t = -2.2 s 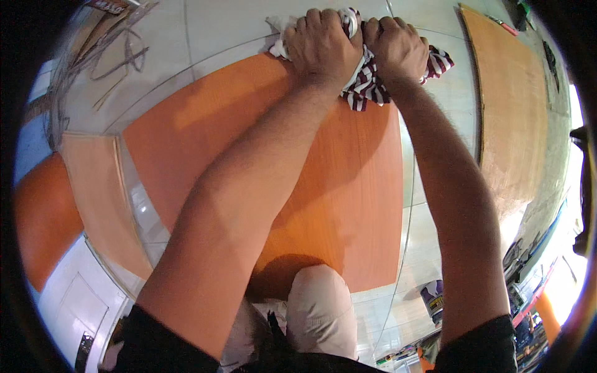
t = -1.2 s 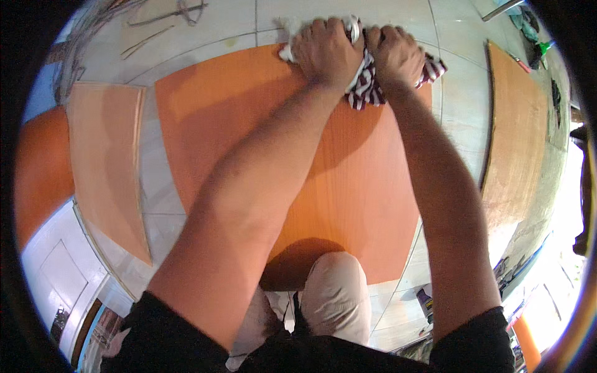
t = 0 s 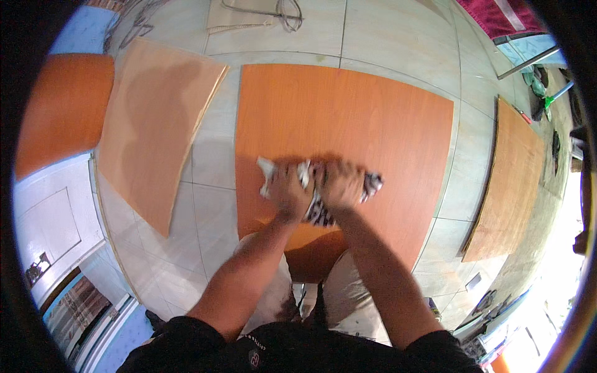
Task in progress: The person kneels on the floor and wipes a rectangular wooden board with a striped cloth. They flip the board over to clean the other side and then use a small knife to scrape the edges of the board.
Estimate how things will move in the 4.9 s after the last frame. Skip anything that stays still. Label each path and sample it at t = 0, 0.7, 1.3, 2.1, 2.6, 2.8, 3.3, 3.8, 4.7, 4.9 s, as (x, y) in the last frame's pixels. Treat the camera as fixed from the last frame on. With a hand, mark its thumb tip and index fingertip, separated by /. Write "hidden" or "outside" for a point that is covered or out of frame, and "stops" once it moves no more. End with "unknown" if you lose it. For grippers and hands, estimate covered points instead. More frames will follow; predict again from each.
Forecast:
maroon and white striped cloth: (317, 194) (284, 77) (235, 166) (264, 217) (333, 87) (337, 111) (364, 197) (413, 109) (448, 122) (454, 137)
left hand: (311, 167)/(297, 164) (294, 55)/(279, 59) (266, 160)/(255, 163) (282, 195)/(271, 188) (329, 68)/(314, 67) (327, 98)/(313, 92) (341, 180)/(328, 177) (388, 90)/(374, 84) (434, 91)/(423, 84) (429, 104)/(417, 97)
right hand: (320, 163)/(330, 160) (305, 55)/(316, 58) (272, 157)/(281, 154) (292, 190)/(299, 184) (343, 64)/(353, 70) (339, 90)/(347, 93) (352, 173)/(357, 172) (396, 88)/(402, 92) (440, 92)/(444, 98) (435, 105)/(438, 109)

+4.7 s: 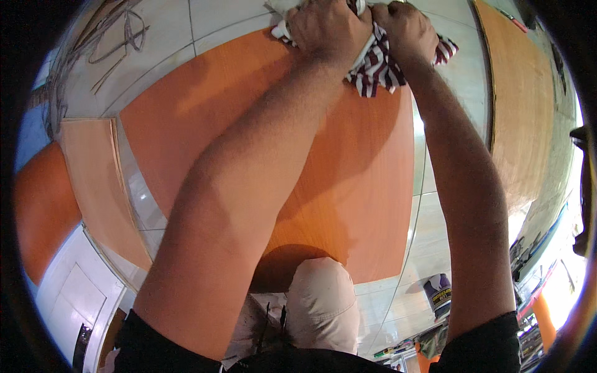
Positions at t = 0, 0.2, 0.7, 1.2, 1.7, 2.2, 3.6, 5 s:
maroon and white striped cloth: (373, 54) (386, 84) (367, 352) (354, 358) (323, 358) (333, 372) stops
orange laminated wooden board: (298, 154) (298, 154) (298, 154) (298, 154) (285, 135) (290, 122) (271, 142) (265, 147)
left hand: (360, 12)/(338, 10) (359, 34)/(336, 31) (358, 214)/(346, 199) (362, 209)/(349, 189) (177, 182)/(167, 186) (182, 185)/(185, 185) (244, 270)/(259, 256) (229, 261)/(233, 251)
right hand: (373, 11)/(388, 17) (371, 31)/(383, 36) (368, 211)/(373, 209) (372, 205)/(375, 205) (359, 272)/(364, 270) (337, 276)/(333, 272) (417, 234)/(425, 217) (377, 212)/(373, 200)

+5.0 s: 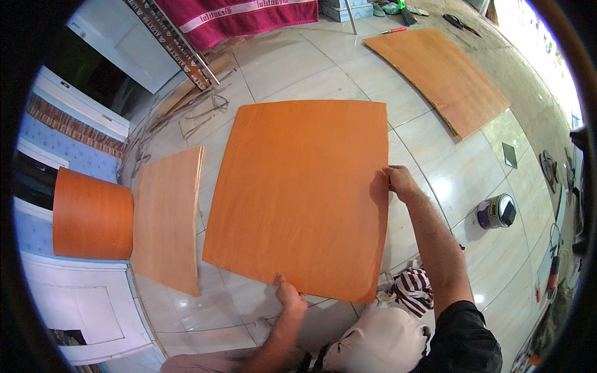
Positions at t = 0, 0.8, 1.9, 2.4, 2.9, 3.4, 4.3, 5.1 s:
maroon and white striped cloth: (410, 289) (439, 300) (361, 211) (374, 195) (374, 183) (373, 152) (361, 99) (340, 129)
orange laminated wooden board: (303, 196) (322, 197) (320, 186) stops
left hand: (277, 274)/(283, 272) (341, 286)/(344, 291) (358, 251)/(352, 221) (366, 219)/(356, 195) (375, 217)/(366, 212) (373, 180)/(365, 182) (362, 113)/(356, 117) (335, 157)/(330, 161)
right hand: (384, 170)/(381, 172) (469, 293)/(465, 284) (372, 226)/(372, 210) (369, 252)/(371, 225) (372, 216)/(380, 203) (379, 180)/(379, 184) (371, 117)/(373, 120) (345, 149)/(357, 135)

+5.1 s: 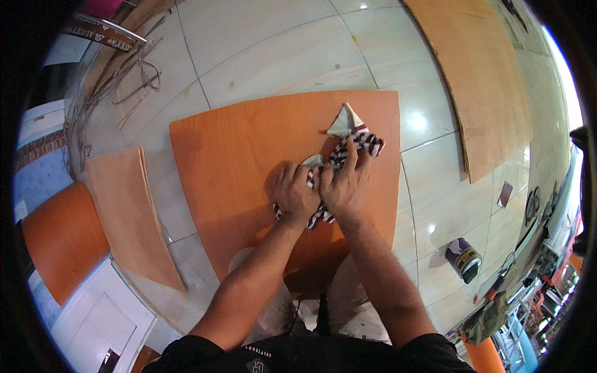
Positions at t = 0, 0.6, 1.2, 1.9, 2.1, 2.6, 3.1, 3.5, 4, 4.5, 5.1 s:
maroon and white striped cloth: (328, 166) (323, 181) (334, 119) (294, 185) (291, 138) (298, 232) (288, 212) (272, 154) (253, 217) (224, 127) (233, 226)
left hand: (315, 173)/(307, 177) (322, 175)/(313, 168) (333, 72)/(325, 72) (282, 149)/(276, 152) (278, 90)/(270, 96) (285, 221)/(280, 227) (270, 189)/(267, 196) (250, 105)/(244, 113) (242, 205)/(239, 204) (211, 98)/(205, 101) (224, 210)/(218, 207)
right hand: (329, 167)/(350, 147) (309, 198)/(333, 171) (343, 76)/(345, 75) (295, 151)/(302, 143) (290, 91)/(298, 93) (304, 221)/(309, 216) (286, 187)/(296, 184) (267, 103)/(280, 102) (256, 220)/(262, 199) (225, 109)/(231, 98) (233, 218)/(232, 202)

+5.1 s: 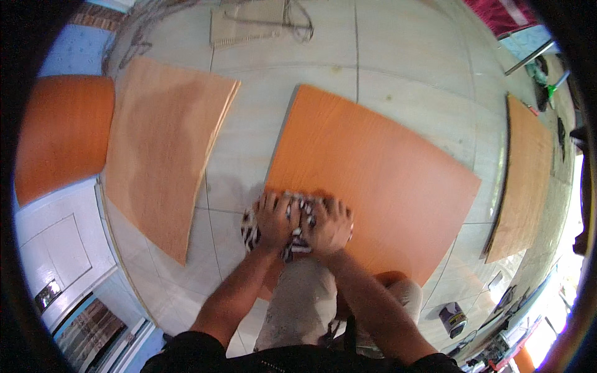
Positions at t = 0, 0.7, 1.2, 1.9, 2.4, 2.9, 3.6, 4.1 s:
maroon and white striped cloth: (298, 224) (306, 114) (302, 225) (322, 115) (307, 200) (360, 263) (347, 205) (344, 199)
left hand: (294, 203)/(286, 196) (308, 80)/(297, 81) (297, 227)/(290, 207) (314, 100)/(307, 86) (303, 201)/(306, 189) (350, 226)/(342, 228) (312, 227)/(259, 237) (312, 225)/(257, 242)
right hand: (305, 216)/(313, 200) (318, 84)/(330, 86) (313, 214)/(322, 203) (337, 79)/(348, 83) (358, 205)/(366, 188) (360, 211)/(360, 194) (293, 209)/(296, 199) (309, 171)/(311, 169)

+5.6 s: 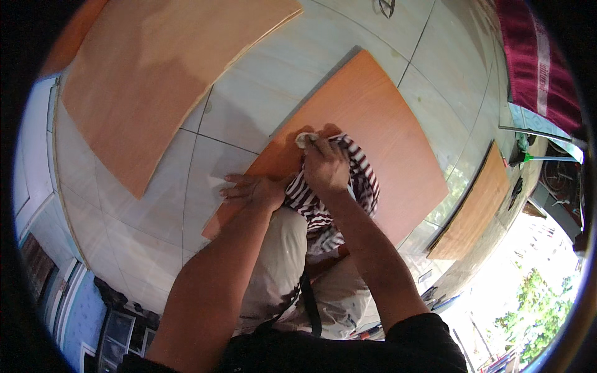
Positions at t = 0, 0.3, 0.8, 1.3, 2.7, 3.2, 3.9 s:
maroon and white striped cloth: (331, 194) (358, 156) (334, 193) (358, 189) (364, 209) (383, 188) (392, 199)
left hand: (294, 175)/(228, 174) (295, 177)/(230, 180) (295, 178)/(229, 174) (298, 174)/(225, 178) (286, 171)/(224, 173) (280, 173)/(238, 168) (263, 170)/(215, 170)
right hand: (310, 151)/(308, 140) (379, 91)/(379, 84) (341, 141)/(340, 133) (350, 146)/(349, 143) (328, 189)/(329, 185) (422, 139)/(423, 144) (434, 154)/(434, 159)

